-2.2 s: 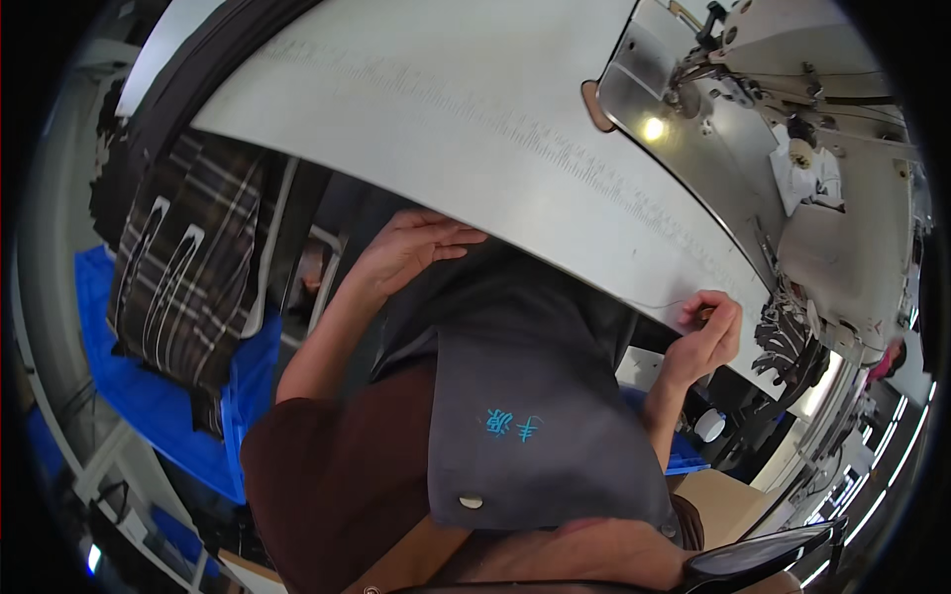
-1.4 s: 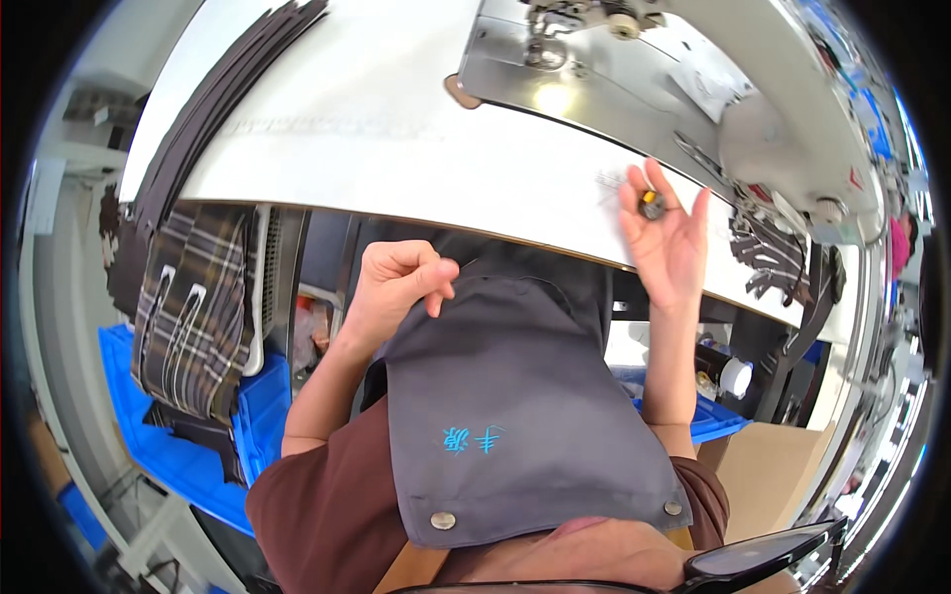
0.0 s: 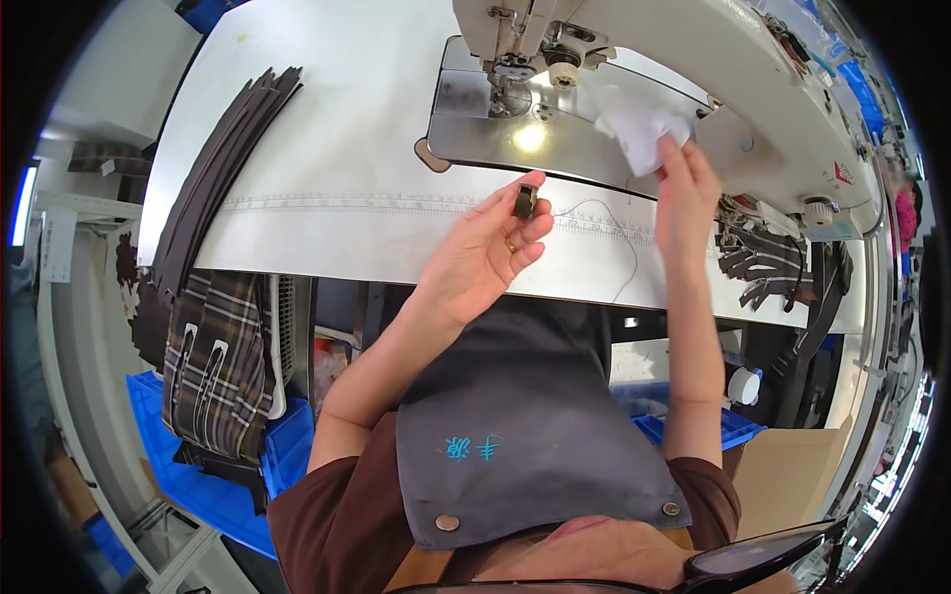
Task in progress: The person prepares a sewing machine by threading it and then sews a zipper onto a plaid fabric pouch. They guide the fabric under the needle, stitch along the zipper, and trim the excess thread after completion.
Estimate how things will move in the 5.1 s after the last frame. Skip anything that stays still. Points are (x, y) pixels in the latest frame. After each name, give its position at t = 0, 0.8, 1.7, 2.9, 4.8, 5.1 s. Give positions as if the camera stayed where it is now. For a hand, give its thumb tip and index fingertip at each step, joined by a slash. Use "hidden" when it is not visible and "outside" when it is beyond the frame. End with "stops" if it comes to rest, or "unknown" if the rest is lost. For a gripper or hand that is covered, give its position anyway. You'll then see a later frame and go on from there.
yellow bobbin in metal case: (525, 202) hidden hidden (516, 254) (490, 289) (488, 283)
white cloth: (642, 126) (519, 211) (499, 211) (675, 129) stops
left hand: (501, 196)/(536, 178) (515, 210)/(542, 199) (493, 209)/(510, 191) (510, 249)/(542, 230) (490, 290)/(501, 264) (486, 288)/(500, 257)
right hand: (663, 140)/(652, 130) (538, 240)/(524, 201) (537, 239)/(535, 204) (565, 272)/(538, 241) (590, 227)/(559, 233) (630, 192)/(593, 193)

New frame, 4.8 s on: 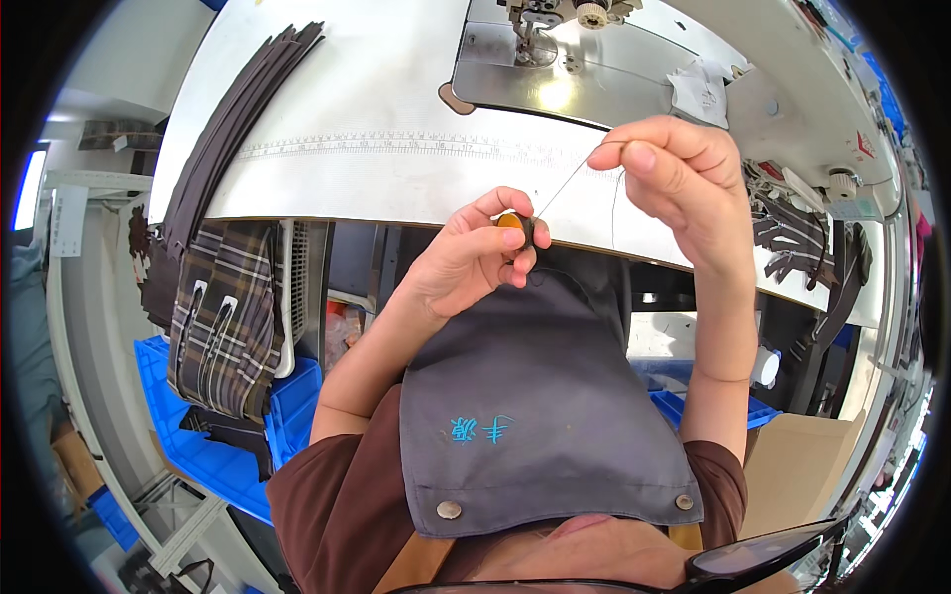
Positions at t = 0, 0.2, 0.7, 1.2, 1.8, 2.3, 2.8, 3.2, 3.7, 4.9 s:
yellow bobbin in metal case: (514, 230) (512, 226) (528, 222) (530, 221) (445, 153) (462, 143) (335, 197) hidden hidden hidden
metal thread snips: hidden hidden hidden hidden (684, 143) (618, 153) (642, 140) (661, 129) (684, 117) (684, 117)
dark thread tail: (617, 186) (627, 176) (626, 147) (622, 140) (617, 131) stops
left hand: (514, 231)/(525, 206) (509, 230)/(524, 199) (499, 207)/(535, 188) (495, 208)/(528, 188) (391, 145)/(455, 124) (409, 131)/(471, 116) (280, 212)/(331, 164) (336, 241)/(345, 228) (397, 194)/(395, 184) (416, 202)/(403, 185)
right hand: (623, 153)/(591, 160) (663, 121)/(625, 123) (664, 96)/(637, 99) (672, 91)/(647, 88) (696, 163)/(693, 139) (609, 165)/(611, 144) (616, 123)/(627, 116) (591, 79)/(600, 66) (590, 109)/(589, 106) (591, 115)/(591, 110)

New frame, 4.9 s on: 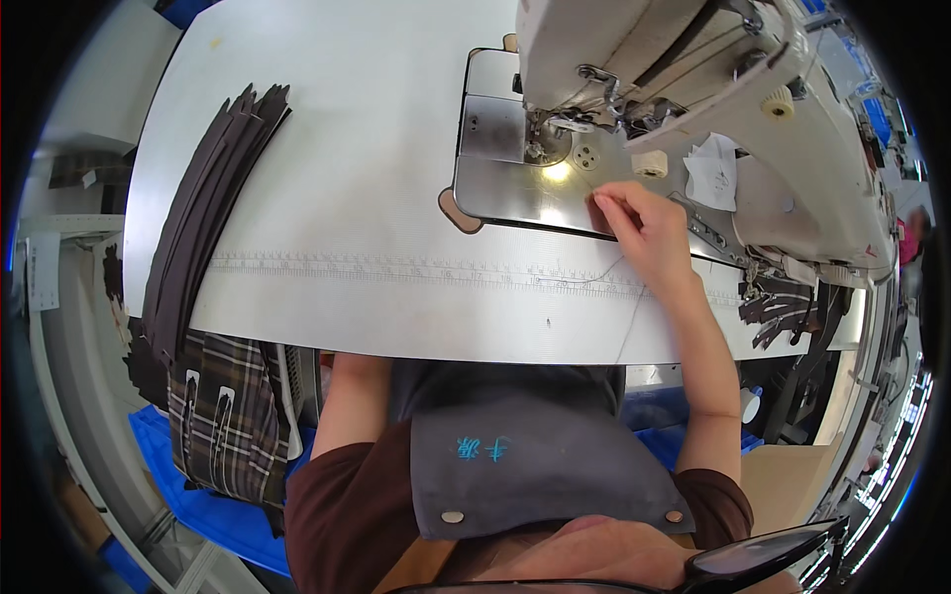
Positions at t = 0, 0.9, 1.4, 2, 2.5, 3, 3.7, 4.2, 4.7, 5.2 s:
plaid panel with sewn-in zipper: hidden hidden hidden hidden hidden hidden hidden (217, 534) (239, 499) (233, 493)
left hand: (403, 275)/(386, 254) (408, 255)/(416, 230) (497, 178)/(500, 165) (509, 279)/(516, 264) (507, 416)/(538, 394) (623, 348)/(650, 313) (627, 333)/(648, 302) (456, 380)/(436, 389) (234, 483)/(233, 486) (242, 471)/(238, 477)
right hand: (598, 206)/(597, 199) (908, 217)/(909, 210) (879, 266)/(875, 252) (899, 253)/(888, 241) (900, 257)/(899, 253) (551, 148)/(561, 141) (690, 141)/(695, 140) (715, 92)/(712, 75) (693, 118)/(687, 95) (648, 165)/(645, 128)

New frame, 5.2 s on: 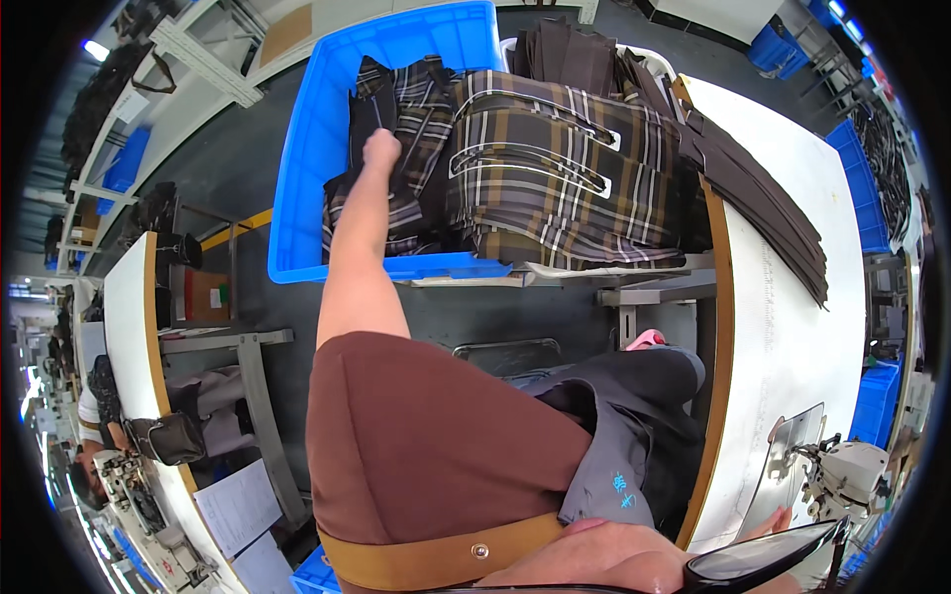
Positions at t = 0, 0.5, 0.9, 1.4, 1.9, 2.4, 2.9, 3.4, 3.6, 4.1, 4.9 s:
plaid panel with sewn-in zipper: (376, 123) (419, 131) (439, 155) (413, 91) hidden hidden hidden hidden hidden hidden hidden
plaid panel with open slot: (565, 175) (565, 175) (565, 175) (565, 175) (569, 168) (760, 406) (761, 458) (734, 432) (751, 421) (752, 409) (737, 455)
left hand: (394, 136)/(380, 129) (390, 126)/(411, 103) (407, 142)/(427, 114) (396, 124)/(393, 89) (625, 184)/(628, 180) (785, 375)/(801, 384) (862, 403)/(868, 398) (764, 419)/(778, 421) (799, 374)/(797, 372) (812, 374)/(831, 363) (758, 455)/(777, 445)
right hand: (781, 513)/(791, 505) outside/(668, 592) outside outside outside (699, 451)/(747, 417) (746, 475)/(751, 461) (739, 451)/(743, 434) (739, 470)/(760, 449) (743, 461)/(756, 450) (762, 479)/(777, 486)

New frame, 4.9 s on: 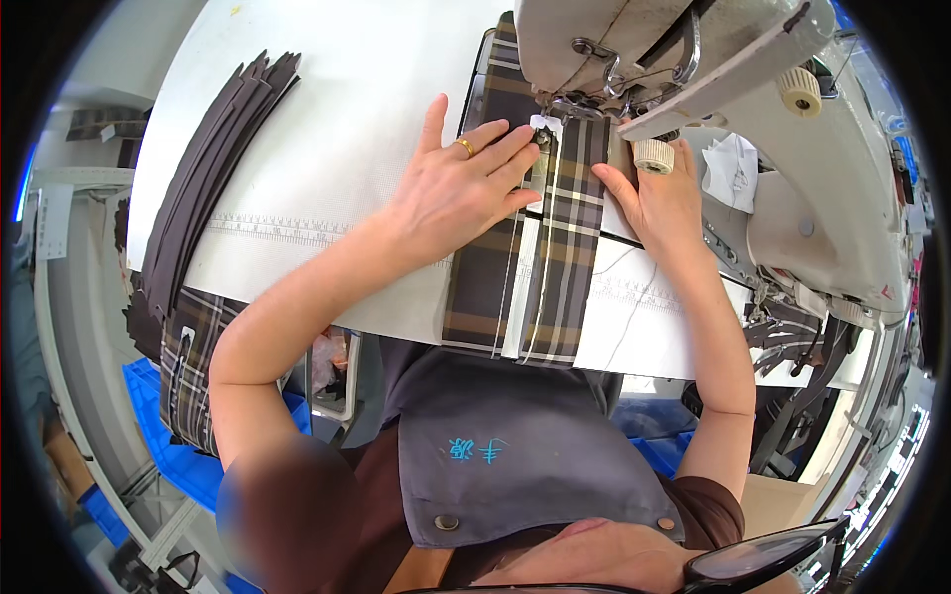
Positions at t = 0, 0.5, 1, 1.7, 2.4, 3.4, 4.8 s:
brown metal-toothed zipper: hidden hidden hidden hidden (630, 313) (544, 249) (537, 244)
left hand: (528, 194)/(525, 149) (528, 193)/(536, 151) (504, 173)/(519, 140) (533, 229)/(561, 203) (549, 406)/(565, 399) (503, 228)/(510, 211) (505, 166)/(532, 150)
right hand: (595, 169)/(630, 131) (573, 194)/(599, 141) (697, 393)/(697, 376) (792, 374)/(806, 369) (631, 314)/(638, 283) (599, 180)/(588, 162) (572, 177)/(563, 157)

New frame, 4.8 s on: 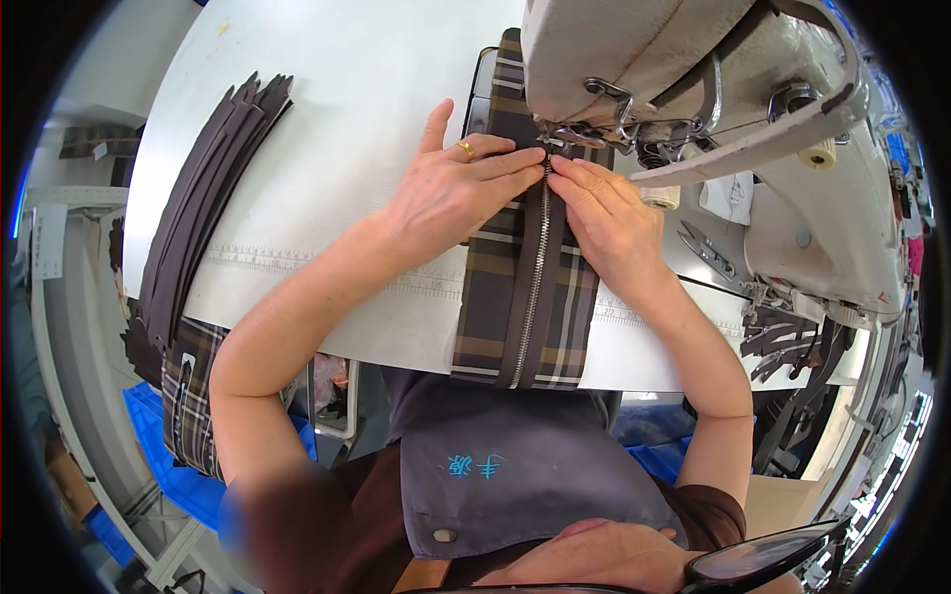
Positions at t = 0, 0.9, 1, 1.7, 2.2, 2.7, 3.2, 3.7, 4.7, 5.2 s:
plaid panel with open slot: (523, 238) (523, 238) (523, 238) (523, 238) (523, 238) (523, 238) (523, 238) (523, 238) (557, 252) (562, 247)
dark brown fabric strip: hidden (192, 195) (192, 195) (365, 352) (390, 321) (478, 283) (487, 282) (486, 278) (490, 277) (494, 270)
left hand: (503, 189)/(530, 172) (214, 127)/(202, 127) (216, 123)/(205, 126) (370, 280)/(366, 222) (354, 372)/(404, 311) (488, 214)/(538, 187) (495, 191)/(538, 170) (495, 190)/(532, 172) (470, 200)/(539, 178) (510, 201)/(546, 165)
right hand: (571, 198)/(561, 180) (569, 200)/(564, 171) (568, 200)/(562, 172) (552, 200)/(553, 172) (555, 204)/(556, 179) (553, 206)/(553, 178) (553, 210)/(553, 179) (553, 211)/(554, 180) (552, 212)/(562, 147) (561, 204)/(574, 149)

